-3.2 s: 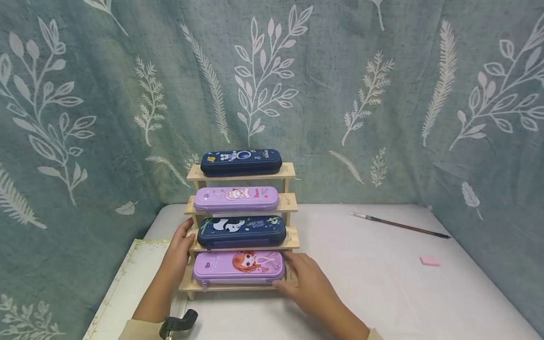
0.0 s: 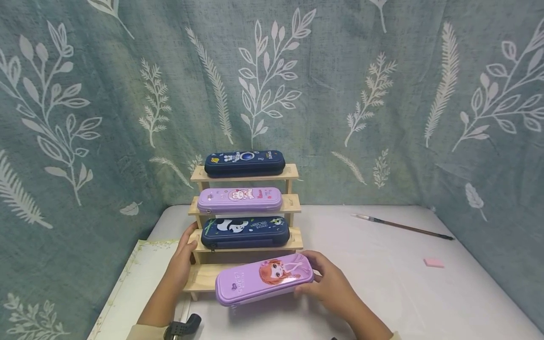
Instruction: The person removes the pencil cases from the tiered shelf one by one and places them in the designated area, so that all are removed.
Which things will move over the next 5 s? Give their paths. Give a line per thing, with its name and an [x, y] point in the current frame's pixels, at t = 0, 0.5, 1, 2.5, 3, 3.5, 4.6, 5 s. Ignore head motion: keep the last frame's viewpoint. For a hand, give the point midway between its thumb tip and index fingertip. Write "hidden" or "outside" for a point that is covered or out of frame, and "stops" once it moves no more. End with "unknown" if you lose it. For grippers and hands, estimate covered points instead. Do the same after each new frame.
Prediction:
purple pencil case with red-haired girl: [264, 279] [283, 278] [303, 274] [353, 264] [353, 256] [351, 241] [351, 234] [351, 234]
right hand: [302, 266] [320, 264] [339, 262] [387, 260] [386, 250] [382, 236] [382, 232] [386, 224]

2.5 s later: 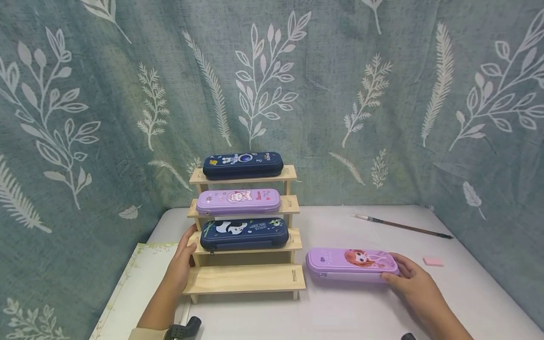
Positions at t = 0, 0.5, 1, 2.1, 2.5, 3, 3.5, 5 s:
purple pencil case with red-haired girl: [352, 263] [352, 255] [349, 240] [348, 234] stops
right hand: [386, 259] [385, 250] [381, 235] [381, 232] [384, 224] [328, 220] [292, 224] [277, 229]

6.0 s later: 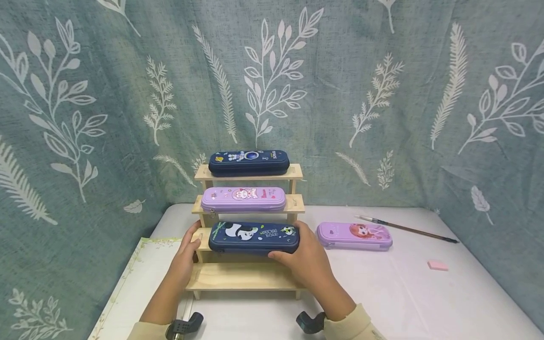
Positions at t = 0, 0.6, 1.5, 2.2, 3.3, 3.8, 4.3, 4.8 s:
navy pencil case with panda: [254, 237] [271, 241] [300, 242] [332, 240] [360, 255] stops
right hand: [289, 234] [303, 237] [330, 237] [361, 236] [387, 251] unknown

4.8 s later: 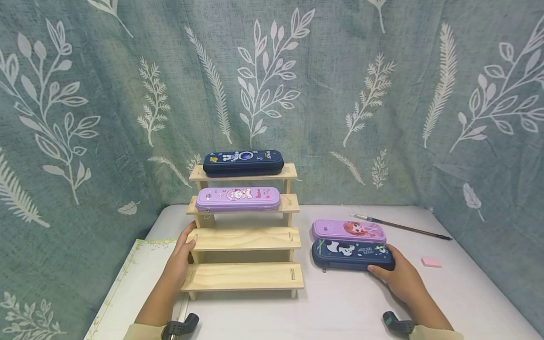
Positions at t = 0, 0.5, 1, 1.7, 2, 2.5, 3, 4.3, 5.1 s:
purple pencil case with white bunny: [239, 198] [239, 198] [239, 198] [239, 198] [239, 198] [239, 198] [237, 198] [247, 209] [259, 221]
right hand: [380, 249] [382, 248] [359, 232] [294, 208] [280, 197] [270, 192] [265, 195] [278, 207] [289, 216]

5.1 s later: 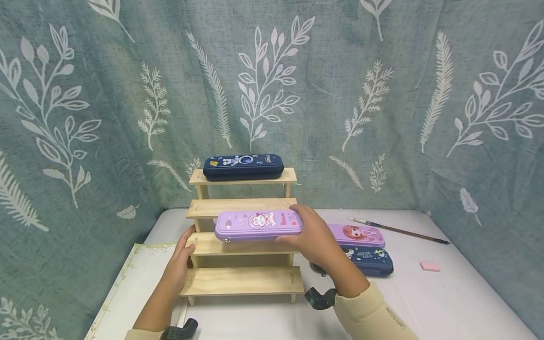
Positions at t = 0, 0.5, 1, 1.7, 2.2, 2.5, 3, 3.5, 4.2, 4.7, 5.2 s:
purple pencil case with white bunny: [258, 225] [270, 232] [290, 240] [329, 250] [351, 258] [360, 265] [362, 284] [362, 286] [358, 281] [335, 277] [335, 277]
right hand: [289, 220] [300, 227] [315, 236] [352, 246] [373, 255] [383, 264] [385, 279] [385, 282] [383, 276] [351, 235] [304, 190]

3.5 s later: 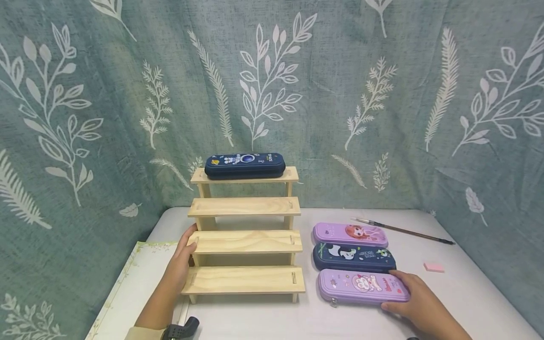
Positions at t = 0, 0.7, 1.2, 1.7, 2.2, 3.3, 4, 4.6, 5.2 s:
purple pencil case with white bunny: [363, 287] [359, 282] [334, 279] stops
navy pencil case with astronaut: [245, 166] [245, 166] [245, 166] [245, 166] [245, 166] [242, 165] [250, 173] [273, 194] [295, 223]
right hand: [387, 283] [386, 276] [353, 234] [306, 189] [284, 166] [268, 162] [276, 172] [299, 191] [321, 221]

